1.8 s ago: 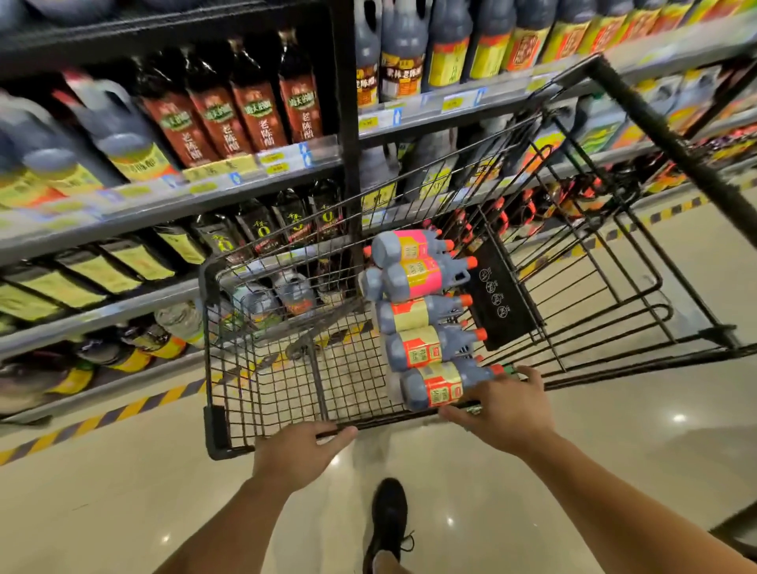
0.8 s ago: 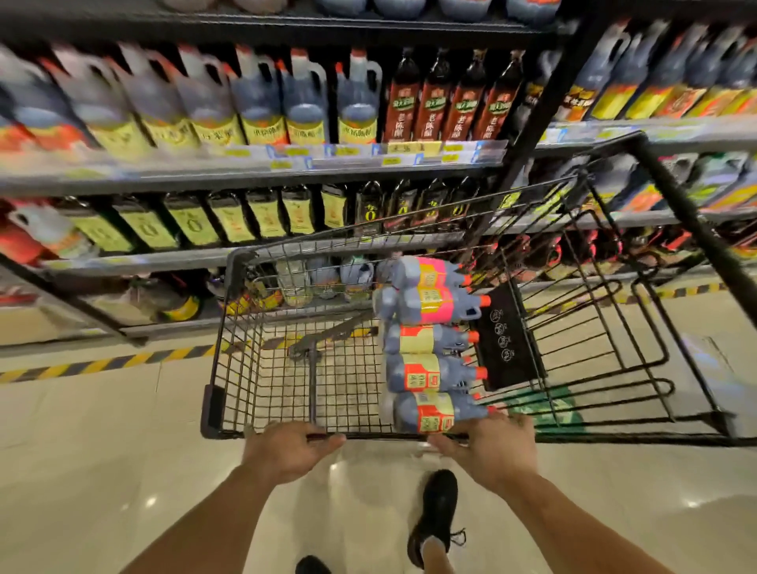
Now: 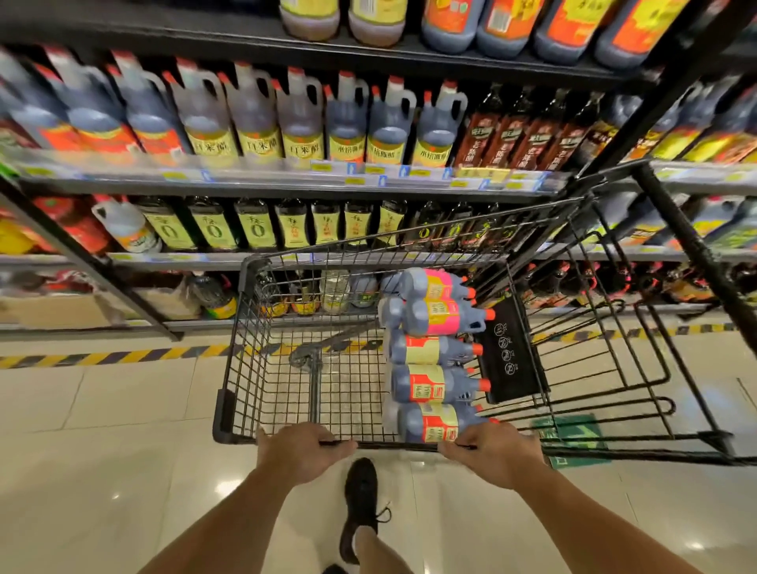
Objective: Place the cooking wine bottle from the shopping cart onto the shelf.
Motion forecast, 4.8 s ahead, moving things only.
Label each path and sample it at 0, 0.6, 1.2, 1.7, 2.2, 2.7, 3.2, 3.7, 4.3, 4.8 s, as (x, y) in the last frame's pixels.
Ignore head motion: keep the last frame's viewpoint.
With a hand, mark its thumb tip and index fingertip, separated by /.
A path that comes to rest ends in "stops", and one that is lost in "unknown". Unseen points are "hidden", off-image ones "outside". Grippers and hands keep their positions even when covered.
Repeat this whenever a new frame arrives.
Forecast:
dark bottle with pink label: (431, 285) (431, 285) (431, 285) (431, 285) (431, 285) (440, 287) (443, 290) (444, 288) (353, 85) outside
dark bottle with pink label: (441, 316) (441, 316) (441, 316) (441, 316) (441, 316) (443, 314) (453, 356) (452, 352) (411, 155) outside
left hand: (358, 440)/(334, 438) (356, 272)/(343, 271) (342, 209)/(353, 207) (373, 259)/(389, 251) (441, 294)/(437, 285) (430, 297)/(441, 278) (428, 310)/(444, 270) (433, 300)/(450, 275) (322, 99)/(356, 50) outside
right hand: (435, 440)/(451, 449) (430, 306)/(449, 319) (397, 270)/(394, 278) (411, 346)/(434, 367) (442, 335)/(459, 359) (439, 296)/(451, 325) (439, 344)/(472, 370) (423, 342)/(465, 359) (351, 162)/(433, 156) outside

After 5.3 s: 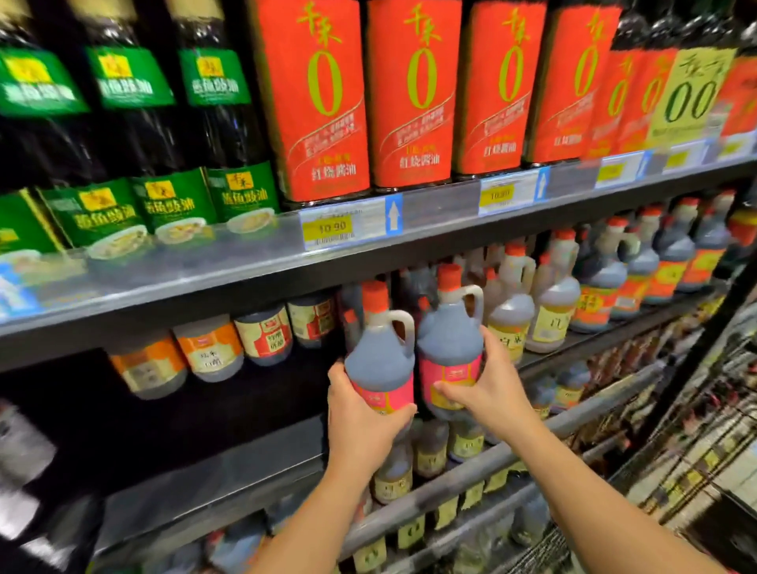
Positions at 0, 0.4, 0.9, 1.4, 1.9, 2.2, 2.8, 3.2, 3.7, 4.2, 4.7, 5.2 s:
dark bottle with pink label: (381, 369) (379, 354) (377, 343) (390, 359) stops
dark bottle with pink label: (450, 353) (445, 336) stops
dark bottle with cream and red label: (623, 573) (623, 573) (623, 573) (623, 573) (623, 573) (623, 573) (623, 573) (641, 550) (629, 543) (651, 556) (671, 475) (467, 447)
dark bottle with cream and red label: outside outside outside outside outside outside outside outside outside outside outside (561, 441)
left hand: (417, 408)/(360, 365) (432, 373)/(362, 352) (430, 363)/(352, 335) (422, 403)/(364, 363) (556, 476)/(536, 438) (660, 525)/(634, 485) outside/(660, 546) outside/(631, 536) (650, 573)/(618, 547) outside/(638, 549) (677, 535)/(651, 469) (486, 513)/(447, 439)
right hand: (435, 388)/(458, 331) (436, 369)/(455, 328) (436, 359)/(467, 313) (453, 372)/(489, 325) (625, 459)/(661, 438) outside outside outside outside outside (725, 541)/outside (516, 481)/(587, 417)

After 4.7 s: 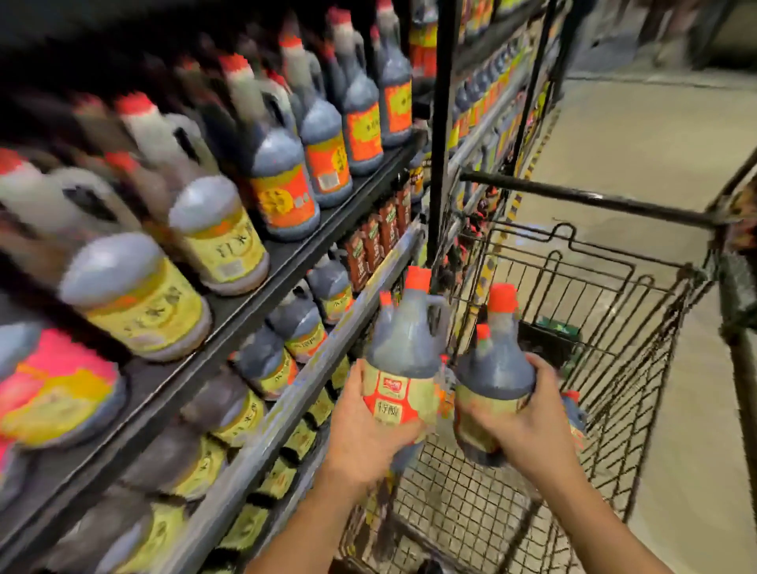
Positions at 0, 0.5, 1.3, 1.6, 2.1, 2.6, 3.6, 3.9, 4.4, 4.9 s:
dark bottle with cream and red label: (402, 373) outside outside outside outside outside outside stops
dark bottle with cream and red label: (475, 405) (475, 405) (475, 405) (475, 405) (475, 405) (475, 405) (475, 405) (475, 405) (475, 405) (494, 404)
dark bottle with cream and red label: (493, 385) (130, 534) outside outside outside outside outside stops
dark bottle with cream and red label: (572, 417) (572, 417) (572, 417) (572, 417) (572, 417) (572, 417) (572, 417) (572, 417) (572, 417) (554, 414)
left hand: (423, 430)/(390, 371) outside outside outside outside outside (252, 477)/(233, 435) (443, 412)/(427, 387) (493, 411)/(481, 403) (512, 422)/(482, 400)
right hand: (461, 406)/(513, 357) outside/(116, 488) outside outside outside outside (293, 421)/(311, 381) (493, 401)/(508, 385) (535, 415)/(566, 421) (533, 421)/(577, 421)

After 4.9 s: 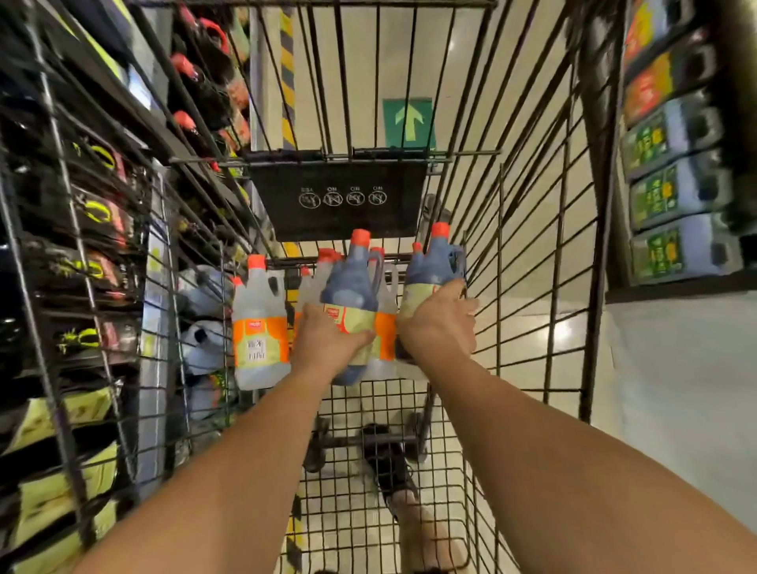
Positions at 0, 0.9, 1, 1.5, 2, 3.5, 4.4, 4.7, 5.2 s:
dark bottle with cream and red label: (349, 310) (177, 481) outside hidden hidden hidden hidden hidden hidden
dark bottle with cream and red label: (431, 290) (359, 403) (304, 485) hidden hidden hidden hidden hidden hidden
left hand: (379, 335)/(330, 314) (246, 513)/(142, 477) outside unknown
right hand: (406, 316)/(460, 283) (312, 466)/(385, 352) outside/(325, 416) unknown

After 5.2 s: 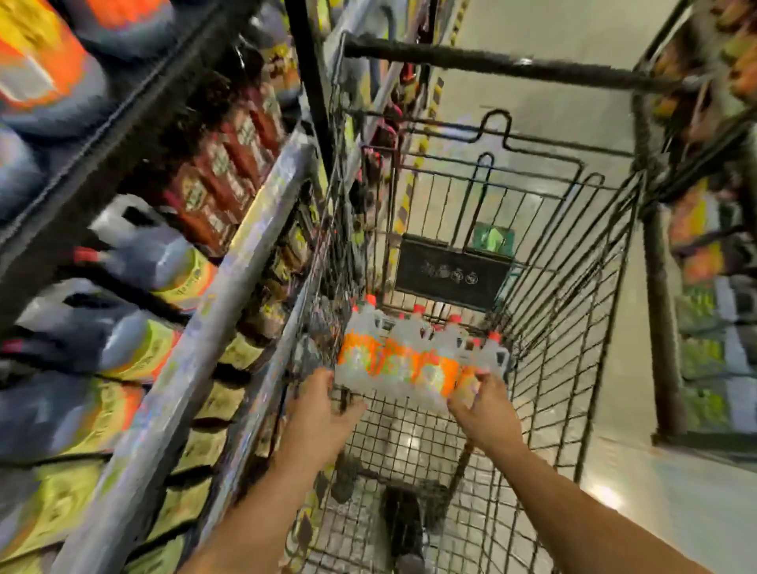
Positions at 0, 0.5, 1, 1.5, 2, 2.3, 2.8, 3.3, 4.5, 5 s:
clear bottle with orange label: (402, 355) (402, 355) (412, 341) (395, 339) (205, 515) hidden hidden hidden hidden hidden
clear bottle with orange label: (439, 367) (439, 367) (446, 352) (448, 346) (367, 475) hidden hidden hidden hidden hidden
left hand: (364, 399)/(343, 381) (414, 370)/(394, 344) (426, 360)/(393, 331) (411, 363)/(381, 329) (295, 537)/(213, 449) unknown
right hand: (443, 397)/(467, 380) (424, 358)/(460, 352) (424, 353)/(460, 348) (429, 355)/(462, 337) (335, 492)/(401, 391) unknown

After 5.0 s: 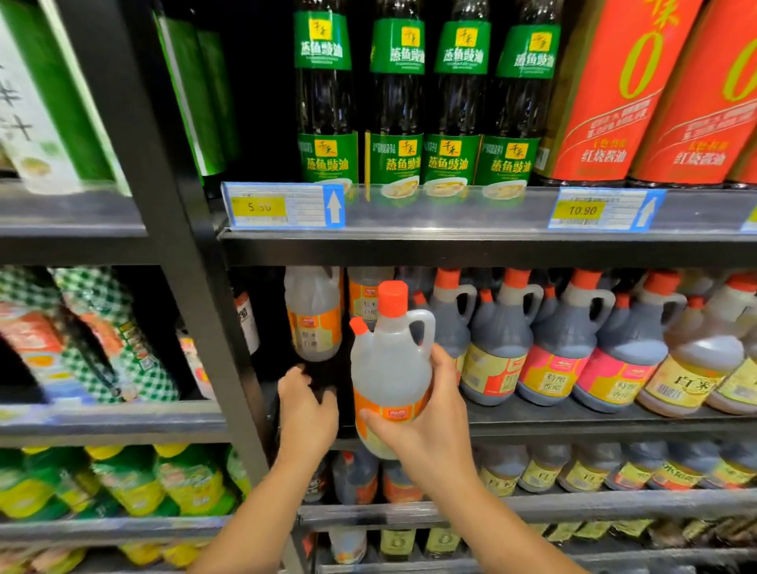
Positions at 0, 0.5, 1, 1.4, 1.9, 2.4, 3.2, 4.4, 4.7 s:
clear bottle with orange label: (390, 376) (356, 334) (365, 324) (366, 317) (369, 310) (369, 307) hidden hidden hidden
left hand: (329, 387)/(304, 366) (334, 465)/(335, 423) (343, 468)/(339, 414) (344, 472)/(338, 417) (343, 468)/(338, 417) (348, 465)/(341, 418) outside outside outside
right hand: (359, 414)/(412, 343) (328, 354)/(370, 319) (346, 343)/(385, 307) (353, 344)/(397, 339) (343, 326)/(382, 334) (343, 329)/(373, 338) outside outside outside

